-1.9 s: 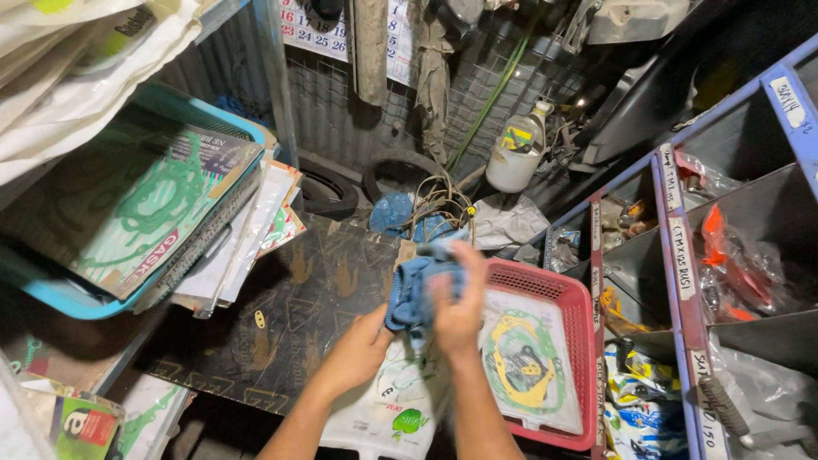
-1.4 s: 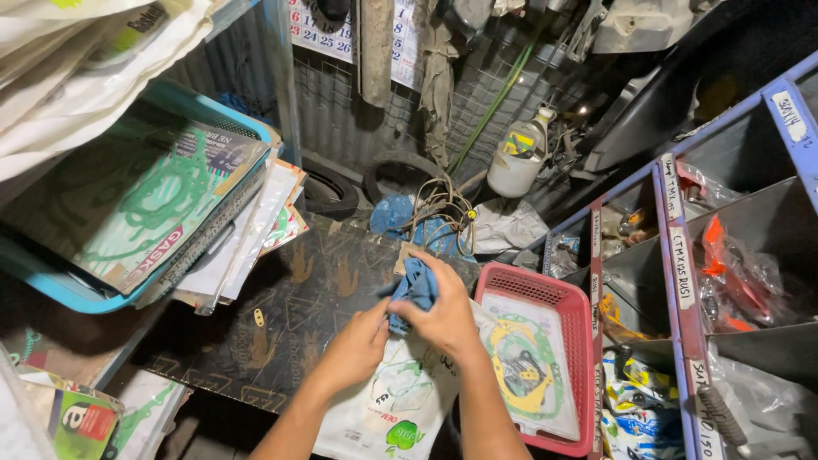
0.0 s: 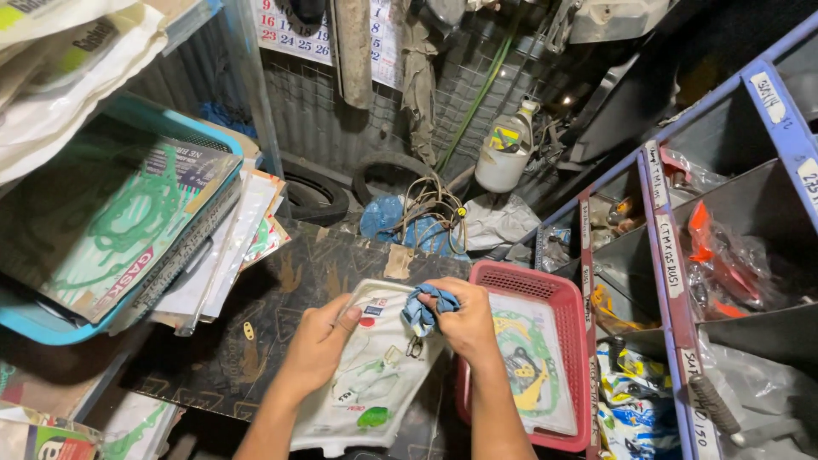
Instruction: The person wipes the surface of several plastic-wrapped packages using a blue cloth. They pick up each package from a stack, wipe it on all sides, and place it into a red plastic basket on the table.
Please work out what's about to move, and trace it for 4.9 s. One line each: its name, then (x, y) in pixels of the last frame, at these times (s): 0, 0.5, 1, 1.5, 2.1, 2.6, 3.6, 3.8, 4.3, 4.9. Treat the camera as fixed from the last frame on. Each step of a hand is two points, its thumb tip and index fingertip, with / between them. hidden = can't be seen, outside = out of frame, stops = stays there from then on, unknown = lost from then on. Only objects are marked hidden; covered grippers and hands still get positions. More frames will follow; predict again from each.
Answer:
blue cloth: (426, 308) (427, 300) (432, 300) (451, 301) (421, 322) (425, 312) (417, 314) (426, 312) (445, 312) (427, 310)
white plastic-wrapped gasket package: (371, 368) (371, 352) (383, 349) (388, 339) (396, 368) (380, 344) (383, 352) (381, 348) (378, 354) (386, 369)
left hand: (358, 310)/(367, 319) (346, 297)/(355, 302) (361, 294)/(376, 282) (336, 283)/(352, 289) (381, 298)/(387, 307) (344, 272)/(350, 282) (357, 291)/(361, 310) (346, 282)/(348, 304) (330, 284)/(343, 295) (355, 297)/(363, 323)
right hand: (423, 299)/(418, 290) (422, 289)/(416, 279) (433, 291)/(424, 284) (460, 286)/(457, 276) (419, 309)/(416, 306) (424, 304)/(421, 296) (417, 305)/(410, 292) (421, 305)/(422, 294) (447, 308)/(442, 295) (431, 304)/(420, 286)

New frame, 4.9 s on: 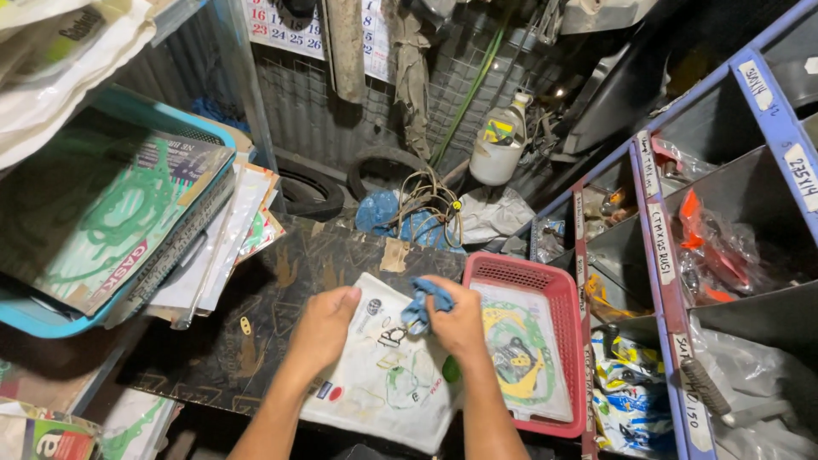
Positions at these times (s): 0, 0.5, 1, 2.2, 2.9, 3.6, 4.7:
blue cloth: (423, 305) (393, 314) (412, 328) (431, 331) (421, 315) (444, 317) (473, 311)
white plastic-wrapped gasket package: (383, 365) (386, 384) (392, 395) (386, 355) (380, 340) (351, 335) (353, 359)
left hand: (351, 295)/(359, 320) (370, 303)/(377, 327) (374, 314)/(371, 342) (353, 297)/(371, 295) (337, 282)/(354, 285) (283, 268)/(301, 270) (349, 300)/(358, 289)
right hand: (427, 300)/(416, 282) (373, 302)/(385, 297) (396, 323)/(392, 303) (430, 321)/(426, 317) (414, 305)/(417, 298) (441, 307)/(446, 304) (484, 291)/(479, 285)

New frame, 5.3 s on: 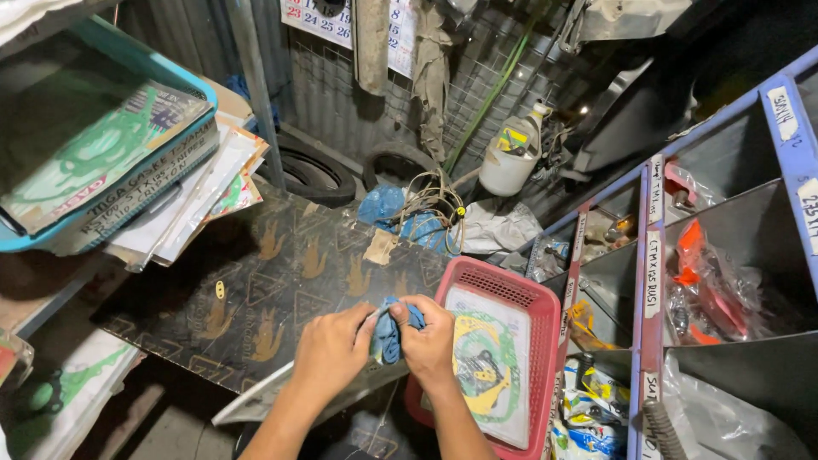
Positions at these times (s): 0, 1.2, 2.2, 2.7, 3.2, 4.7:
blue cloth: (392, 328) (381, 306) (428, 305) (387, 319) (405, 323) (391, 313)
white plastic-wrapped gasket package: (320, 383) (305, 359) (311, 366) (312, 370) (315, 365) (311, 392)
left hand: (369, 322)/(370, 317) (346, 281)/(350, 285) (330, 275)/(332, 277) (338, 281)/(345, 289) (349, 287)/(354, 290) (326, 300)/(335, 301)
right hand: (393, 308)/(394, 309) (377, 283)/(391, 273) (441, 287)/(429, 289) (389, 318)/(394, 311) (396, 312)/(409, 320) (379, 310)/(391, 296)

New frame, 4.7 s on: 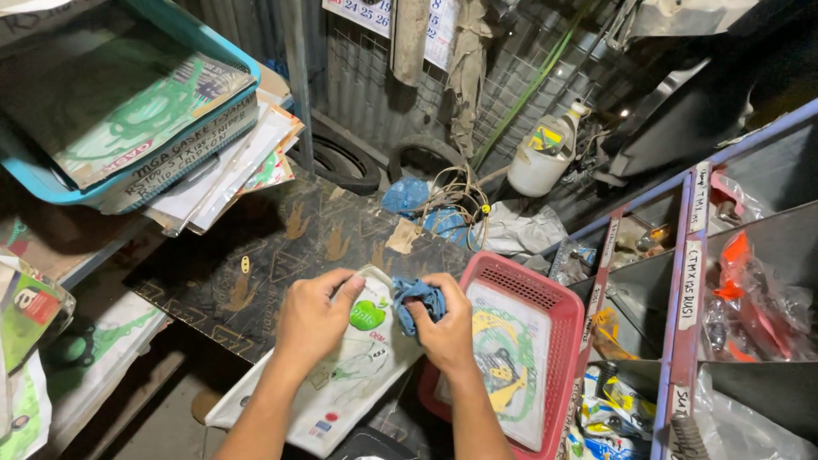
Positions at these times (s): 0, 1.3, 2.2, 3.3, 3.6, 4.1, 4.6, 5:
blue cloth: (417, 304) (368, 296) (439, 273) (414, 329) (451, 317) (431, 335) (406, 333) (440, 308)
white plastic-wrapped gasket package: (335, 373) (306, 322) (314, 339) (356, 390) (362, 388) (357, 386) (349, 388) (364, 362)
left hand: (356, 284)/(364, 286) (338, 288)/(349, 279) (334, 273)/(339, 264) (394, 317)/(394, 314) (388, 321)/(389, 313) (378, 313)/(376, 304) (384, 311)/(382, 303) (360, 292)/(356, 284)
right hand: (405, 300)/(418, 287) (377, 303)/(378, 295) (475, 270)/(486, 251) (409, 342)/(400, 323) (461, 305)/(464, 301) (419, 318)/(421, 315) (399, 317)/(398, 313) (457, 298)/(453, 282)

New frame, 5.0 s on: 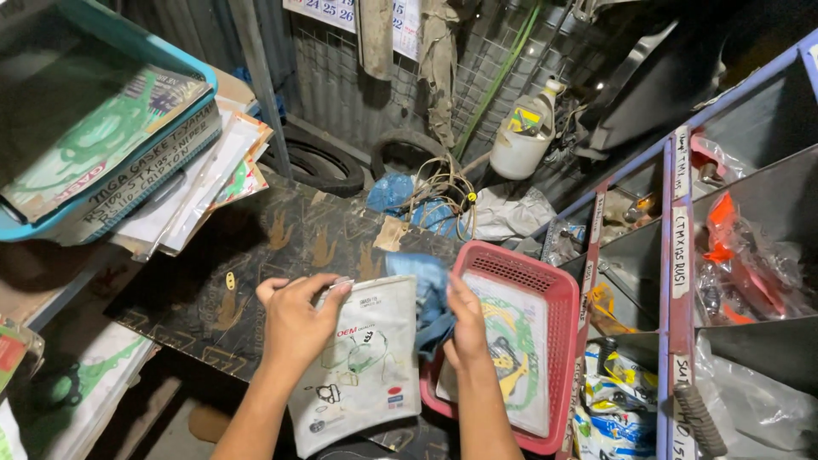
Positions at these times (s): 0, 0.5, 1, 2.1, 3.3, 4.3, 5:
blue cloth: (429, 300) (411, 325) (415, 315) (393, 319) (445, 393) (500, 453) (493, 455)
white plastic-wrapped gasket package: (355, 364) (370, 385) (369, 364) (335, 347) (445, 275) (494, 336) (496, 337)
left hand: (344, 293)/(339, 285) (382, 312)/(374, 317) (374, 308)/(383, 294) (369, 316)/(373, 309) (455, 349)/(475, 352) (469, 391)/(439, 366) (466, 391)/(446, 381)
right hand: (445, 288)/(440, 272) (419, 301)/(417, 324) (417, 304)/(424, 298) (391, 314)/(390, 311) (492, 323)/(488, 313) (518, 395)/(535, 395) (514, 402)/(536, 397)

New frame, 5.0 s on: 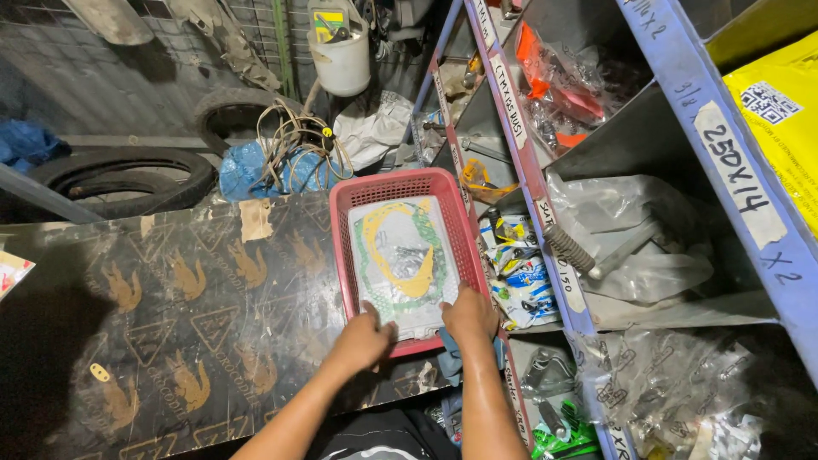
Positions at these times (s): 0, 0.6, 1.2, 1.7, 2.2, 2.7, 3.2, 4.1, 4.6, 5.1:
blue cloth: (451, 358) (449, 361) (454, 356) (356, 335) (367, 342) (447, 356) (414, 374) outside outside outside
white plastic-wrapped gasket package: (403, 263) (406, 258) (405, 257) (351, 240) (363, 240) (396, 272) (393, 280) hidden hidden hidden
left hand: (397, 327)/(380, 329) (407, 341)/(404, 336) (416, 334)/(401, 340) (343, 343)/(337, 300) (330, 354)/(329, 322) (420, 353)/(424, 337) (405, 333)/(423, 330) outside outside outside
right hand: (446, 306)/(464, 289) (426, 316)/(429, 312) (416, 311)/(422, 317) (324, 281)/(319, 277) (321, 292)/(328, 281) (416, 312)/(416, 309) (405, 323)/(388, 314) outside outside outside

